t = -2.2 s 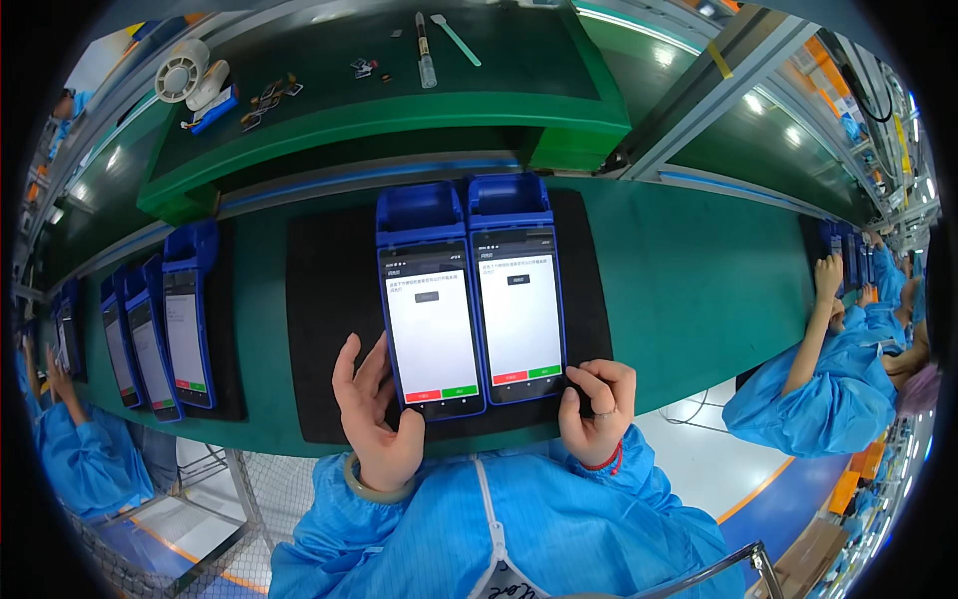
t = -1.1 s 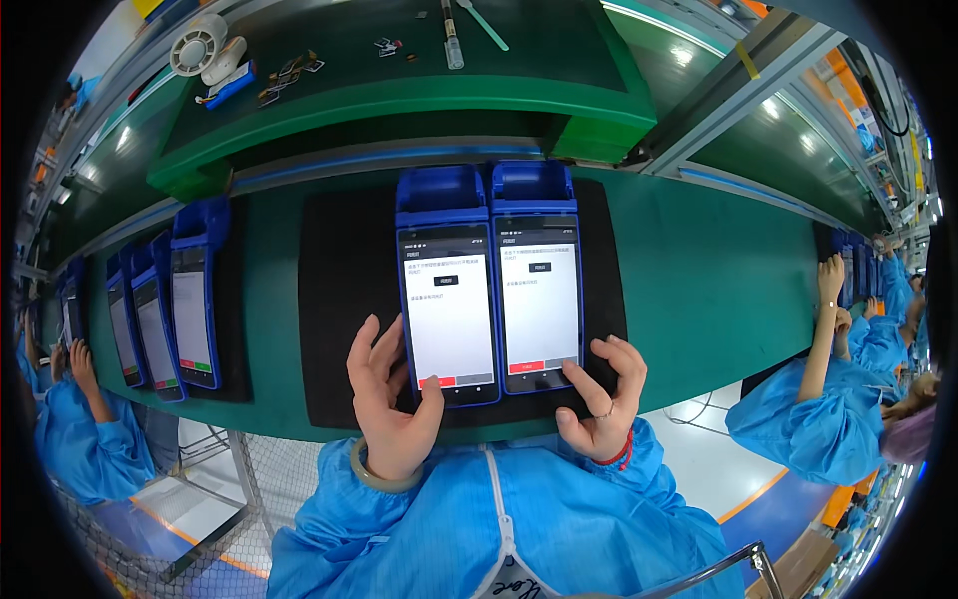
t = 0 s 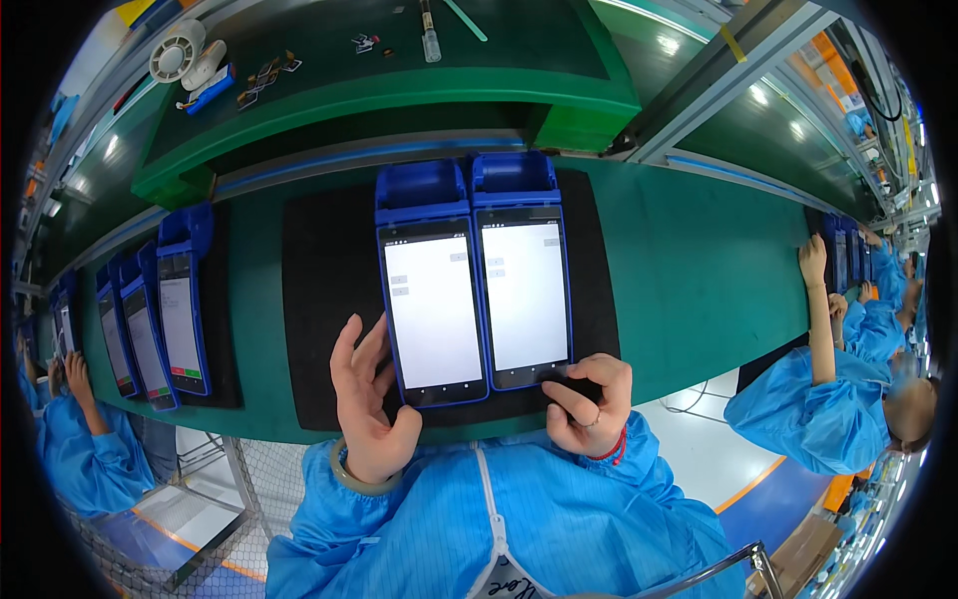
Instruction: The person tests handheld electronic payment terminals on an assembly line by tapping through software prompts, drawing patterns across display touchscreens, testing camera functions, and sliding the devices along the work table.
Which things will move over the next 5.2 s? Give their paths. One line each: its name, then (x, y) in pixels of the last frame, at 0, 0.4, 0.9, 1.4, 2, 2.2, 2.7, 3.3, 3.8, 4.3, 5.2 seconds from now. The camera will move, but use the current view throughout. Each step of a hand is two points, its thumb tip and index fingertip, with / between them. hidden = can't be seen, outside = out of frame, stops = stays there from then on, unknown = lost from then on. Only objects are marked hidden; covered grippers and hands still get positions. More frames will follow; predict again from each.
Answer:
blue payment terminal: (431, 286) (431, 286) (431, 286) (431, 286) (431, 286) (431, 286) (431, 286) (431, 286) (431, 286) (617, 291) (817, 251)
blue payment terminal: (522, 274) (522, 274) (522, 274) (522, 274) (522, 274) (522, 274) (522, 274) (522, 274) (522, 274) (675, 275) (798, 261)
blue payment terminal: (183, 302) (183, 302) (183, 302) (183, 302) (183, 302) (183, 302) (183, 302) hidden hidden (362, 271) (579, 272)
blue payment terminal: (145, 328) (145, 328) (145, 328) (145, 328) (145, 328) (145, 328) (145, 328) hidden hidden (280, 279) (475, 301)
blue payment terminal: (114, 329) (114, 329) (114, 329) (114, 329) (114, 329) (114, 329) (114, 329) hidden hidden hidden (341, 299)
black foam mat: (449, 302) (449, 302) (449, 302) (449, 302) (449, 302) (449, 302) (449, 302) (449, 302) (449, 302) (594, 285) (780, 271)
black foam mat: (174, 317) (174, 317) (174, 317) (174, 317) (174, 317) (174, 317) (174, 317) hidden hidden (319, 276) (475, 299)
left hand: (400, 415)/(353, 318) (416, 399)/(362, 315) (405, 412)/(358, 316) (438, 387)/(370, 318) (435, 382)/(364, 320) (428, 386)/(364, 319) (271, 393)/(245, 338) (195, 114)/(199, 111) (223, 132)/(229, 122) (213, 285)/(215, 264) (275, 266)/(286, 225)
right hand: (553, 399)/(552, 386) (527, 413)/(528, 378) (564, 383)/(569, 366) (570, 383)/(572, 373) (564, 387)/(570, 371) (563, 385)/(569, 367) (585, 369)/(594, 346) (609, 310)/(610, 284) (607, 300)/(599, 282) (756, 315)/(759, 298) (651, 261)/(636, 229)

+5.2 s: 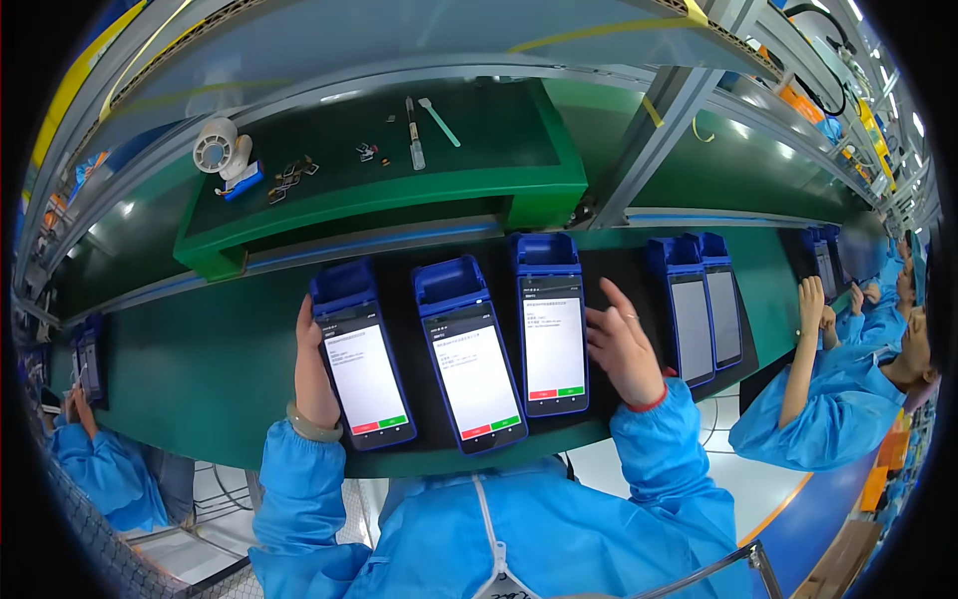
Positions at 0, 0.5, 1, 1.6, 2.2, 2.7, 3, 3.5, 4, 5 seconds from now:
blue payment terminal: (361, 356) (393, 360) stops
black foam mat: (472, 356) (467, 335) stops
left hand: (309, 327)/(315, 296) (349, 343)/(345, 301) (392, 439)/(339, 362) (420, 428)/(348, 357) (312, 345)/(293, 304) (290, 350)/(273, 309) (291, 347)/(274, 306) (274, 295)/(264, 265) (278, 317)/(274, 303) (325, 290)/(318, 279)
right hand: (613, 311)/(602, 285) (586, 312)/(564, 296) (579, 430)/(576, 405) (544, 443)/(576, 381) (499, 389)/(535, 349) (591, 372)/(608, 345) (627, 372)/(637, 353) (636, 380)/(650, 363) (642, 362)/(642, 349) (676, 372)/(681, 399)

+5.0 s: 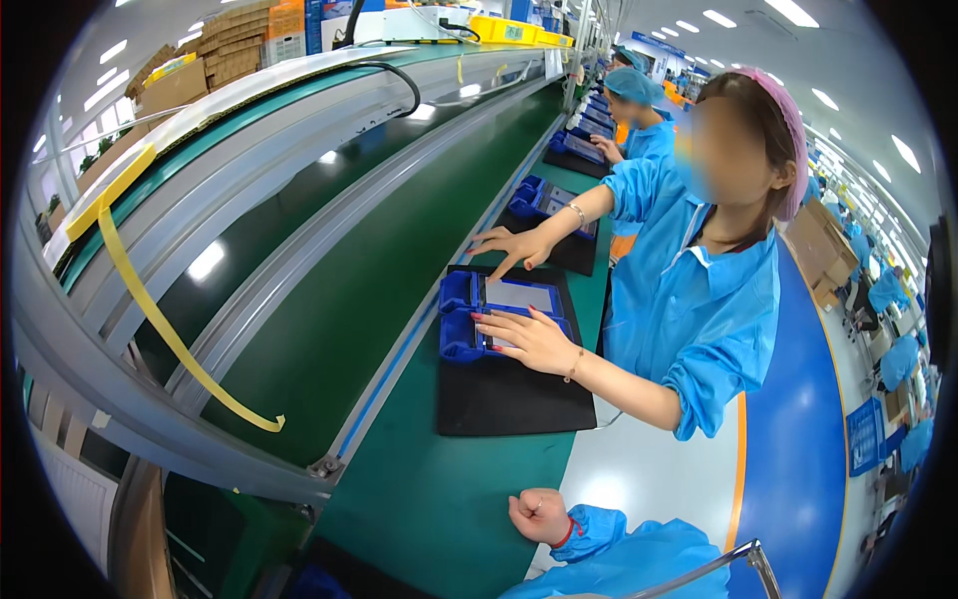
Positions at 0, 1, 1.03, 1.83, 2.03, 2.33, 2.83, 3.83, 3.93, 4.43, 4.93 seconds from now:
right hand: (506, 503)/(532, 515) (509, 501)/(529, 511) (509, 500)/(530, 511) (505, 491)/(524, 502) (506, 489)/(525, 500) (502, 476)/(518, 483) outside outside outside outside outside

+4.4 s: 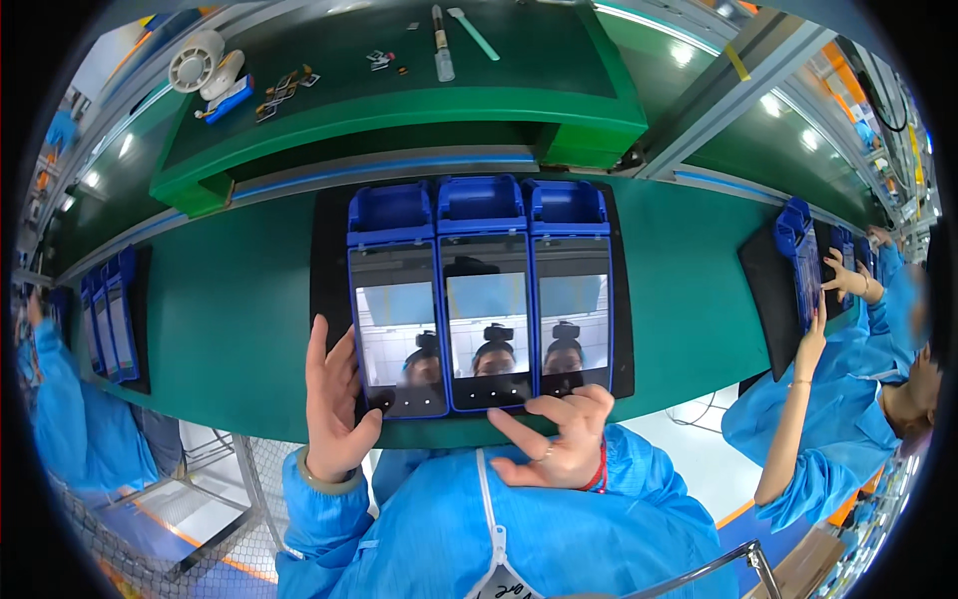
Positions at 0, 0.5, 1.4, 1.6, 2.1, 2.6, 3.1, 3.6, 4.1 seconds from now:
blue payment terminal: (121, 314) (121, 314) (121, 314) (121, 314) (121, 314) (121, 311) (112, 304) (176, 304) (240, 281)
blue payment terminal: (103, 320) (103, 320) (103, 320) (103, 320) (103, 320) (104, 322) (93, 316) (147, 315) (195, 296)
blue payment terminal: (90, 323) (90, 323) (90, 323) (90, 323) (90, 323) (90, 329) (76, 321) (124, 316) (164, 302)
black foam mat: (118, 322) (118, 322) (118, 322) (118, 322) (118, 322) (116, 321) (107, 314) (165, 316) (227, 297)
left hand: (372, 415)/(319, 317) (377, 416)/(319, 318) (411, 392)/(334, 319) (393, 396)/(327, 318) (248, 338)/(238, 306) (146, 321)/(148, 296) (136, 308)/(137, 299) (205, 331)/(205, 321) (264, 320)/(274, 294)
right hand: (495, 452)/(500, 415) (587, 405)/(603, 377) (533, 426)/(533, 398) (525, 424)/(529, 392) (641, 385)/(645, 360) (648, 354)/(654, 330) (632, 373)/(635, 357) (609, 398)/(610, 387) (544, 420)/(554, 390)

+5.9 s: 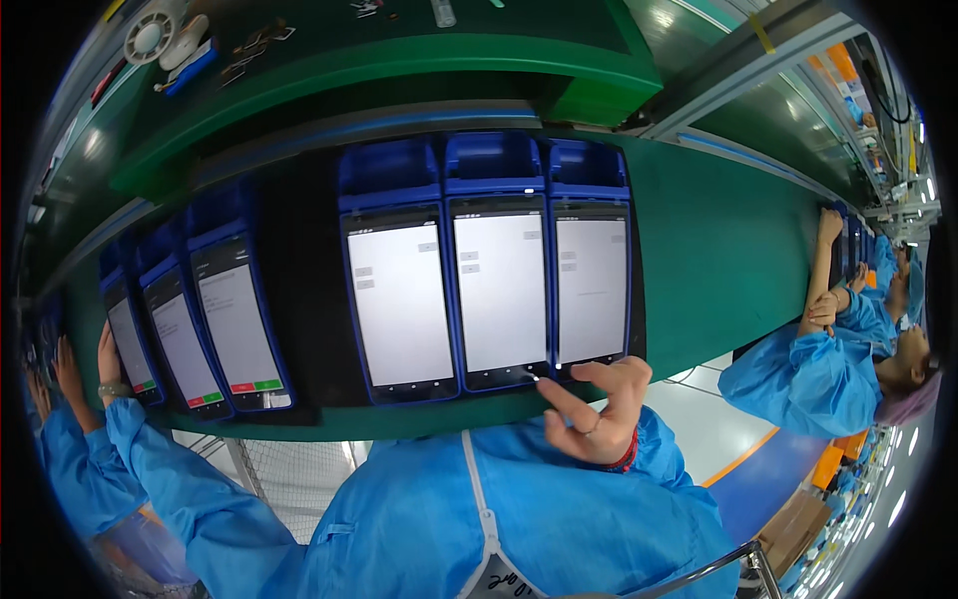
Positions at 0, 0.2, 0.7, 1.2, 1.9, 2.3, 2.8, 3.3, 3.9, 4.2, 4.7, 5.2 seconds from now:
blue payment terminal: (590, 258) (590, 258) (590, 258) (558, 294) (174, 368) (174, 368) (174, 368) (174, 368) hidden hidden hidden hidden
blue payment terminal: (498, 264) (498, 264) (498, 264) (516, 279) (456, 303) (456, 303) (456, 303) (456, 303) hidden hidden hidden hidden
blue payment terminal: (398, 271) (398, 271) (398, 271) (434, 277) (408, 295) (408, 295) (408, 295) (408, 295) hidden hidden hidden hidden
blue payment terminal: (239, 299) (251, 298) (265, 293) (332, 285) (236, 309) (251, 310) (244, 301) stops
blue payment terminal: (180, 320) (189, 324) (201, 320) (260, 303) (200, 319) (211, 316) (215, 309) stops
blue payment terminal: (129, 326) (133, 326) (139, 324) (177, 309) (173, 305) (169, 315) stops
black foam mat: (482, 270) (482, 270) (482, 270) (491, 277) (488, 294) stops
black foam mat: (213, 308) (223, 309) (232, 306) (280, 296) (238, 307) (247, 305) stops
left hand: (110, 330)/(112, 316) (113, 331)/(116, 316) (120, 324)/(122, 309) (151, 314)/(151, 294) (125, 292)/(141, 255) (140, 297)/(164, 253) (207, 377)/(158, 306) (194, 382)/(152, 312) (151, 327)/(140, 284) (155, 351)/(141, 304) (77, 483)/(93, 445) (83, 500)/(75, 437)
right hand: (552, 409)/(545, 388) (505, 402)/(487, 380) (452, 417)/(428, 396) (405, 438)/(389, 416) (318, 260)/(351, 214) (319, 280)/(349, 234) (286, 431)/(265, 405) (352, 417)/(336, 392) (377, 384)/(397, 329) (386, 351)/(410, 302) (436, 333)/(451, 283) (434, 336)/(449, 285)

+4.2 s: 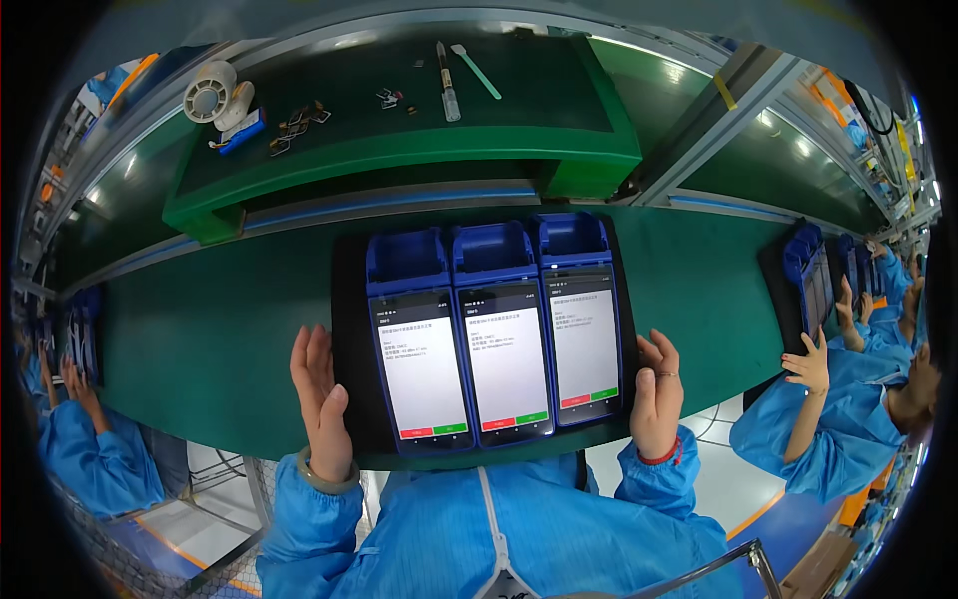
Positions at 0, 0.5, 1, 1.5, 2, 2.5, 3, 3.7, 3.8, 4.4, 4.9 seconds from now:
left hand: (341, 385)/(307, 324) outside/(445, 528) outside/(405, 531) (410, 439)/(340, 350) (437, 431)/(362, 349) (413, 434)/(347, 346) (409, 436)/(347, 346) (414, 425)/(352, 324) (410, 421)/(349, 323) (405, 410)/(357, 320) (416, 418)/(365, 328)
right hand: (642, 369)/(656, 332) (685, 349)/(683, 317) (683, 351)/(682, 318) (622, 424)/(625, 401) (566, 455)/(563, 436) (598, 432)/(599, 409) (605, 412)/(625, 378) (530, 447)/(617, 371) (530, 446)/(616, 373) (533, 443)/(617, 376) (526, 439)/(610, 374)

